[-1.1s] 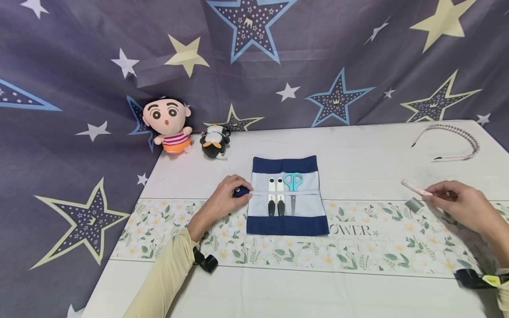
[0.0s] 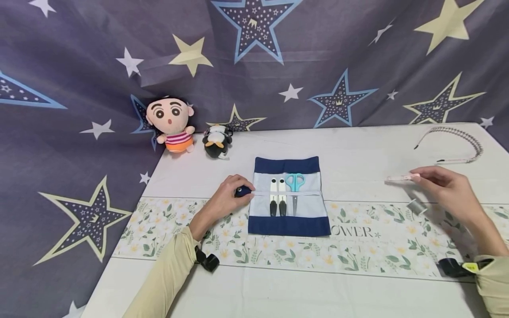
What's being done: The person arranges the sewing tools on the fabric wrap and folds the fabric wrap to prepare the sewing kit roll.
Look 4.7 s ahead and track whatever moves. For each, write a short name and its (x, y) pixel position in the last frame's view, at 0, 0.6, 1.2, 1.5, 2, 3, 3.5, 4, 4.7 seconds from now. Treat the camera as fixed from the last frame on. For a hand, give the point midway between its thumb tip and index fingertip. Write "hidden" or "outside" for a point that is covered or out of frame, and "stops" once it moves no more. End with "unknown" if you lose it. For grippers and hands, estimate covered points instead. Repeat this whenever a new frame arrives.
slim pink and white sewing tool: (400, 178) (378, 170) (349, 166) (336, 166) (314, 168) (277, 175) (267, 181) (263, 182) (261, 183)
right hand: (406, 175) (381, 167) (352, 162) (339, 161) (316, 162) (275, 167) (264, 173) (260, 173) (257, 175)

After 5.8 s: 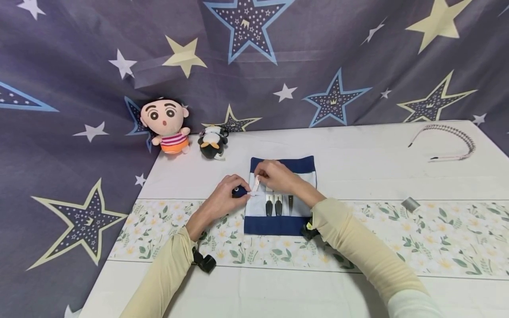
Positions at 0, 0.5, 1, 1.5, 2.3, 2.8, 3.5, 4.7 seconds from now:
slim pink and white sewing tool: (256, 185) (255, 188) (254, 190) (254, 193) (253, 195) (253, 196) (254, 190) (254, 190)
left hand: (246, 193) (245, 193) (245, 193) (245, 193) (246, 193) (246, 193) (246, 193) (272, 189)
right hand: (251, 177) (250, 179) (248, 183) (248, 184) (247, 186) (249, 183) (275, 171) (396, 185)

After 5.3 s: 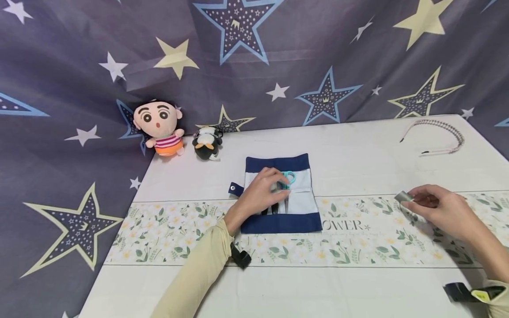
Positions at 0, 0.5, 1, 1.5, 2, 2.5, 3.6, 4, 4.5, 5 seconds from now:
gray thread spool: (403, 198) (400, 197) (376, 190) (342, 181) (318, 178) (306, 179) (302, 182) stops
right hand: (399, 199) (398, 199) (374, 190) (339, 183) (315, 178) (303, 176) (296, 177) (296, 179) stops

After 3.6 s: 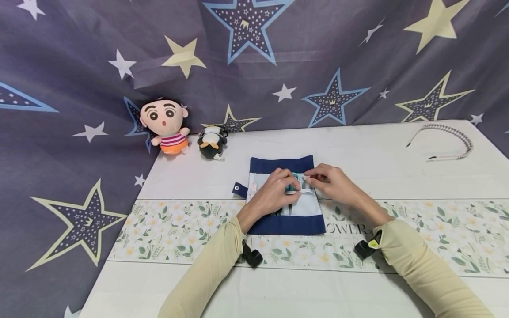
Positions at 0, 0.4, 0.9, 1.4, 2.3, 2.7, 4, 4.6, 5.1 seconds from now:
left hand: (294, 192) (295, 192) (295, 192) (295, 192) (295, 192) (295, 193) (243, 224) (241, 232) (239, 230)
right hand: (301, 179) (301, 180) (301, 182) (300, 184) (300, 186) (299, 185) (305, 156) stops

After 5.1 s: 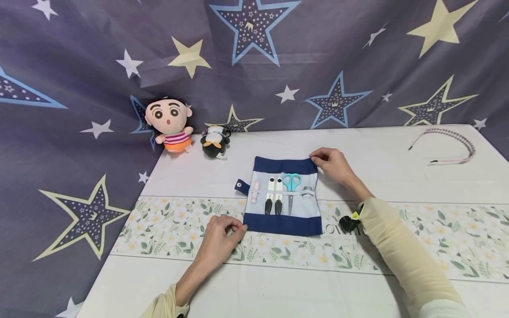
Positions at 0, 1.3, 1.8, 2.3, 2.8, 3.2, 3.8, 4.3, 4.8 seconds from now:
navy and light blue fabric wrap: (282, 196) (299, 187) (298, 187) (299, 187) (299, 186) (298, 184) stops
slim pink and white sewing tool: (254, 192) (293, 163) stops
gray thread spool: (308, 193) (301, 206) (298, 208) (297, 207) (298, 206) hidden hidden hidden hidden
left hand: (240, 229) (256, 162) (258, 159) (265, 203) (257, 210) (257, 205) (257, 187) (257, 187) (265, 197)
right hand: (306, 157) (337, 210) (332, 217) (329, 217) (328, 213) (330, 203) (328, 186) stops

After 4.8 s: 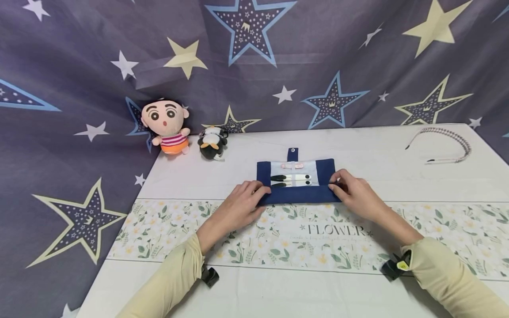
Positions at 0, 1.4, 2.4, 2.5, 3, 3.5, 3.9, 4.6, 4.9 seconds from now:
left hand: (263, 198) (257, 184) (256, 180) stops
right hand: (324, 185) (325, 183) (324, 176) (324, 175) (324, 175) (323, 176) (319, 167) (290, 152) (288, 154)

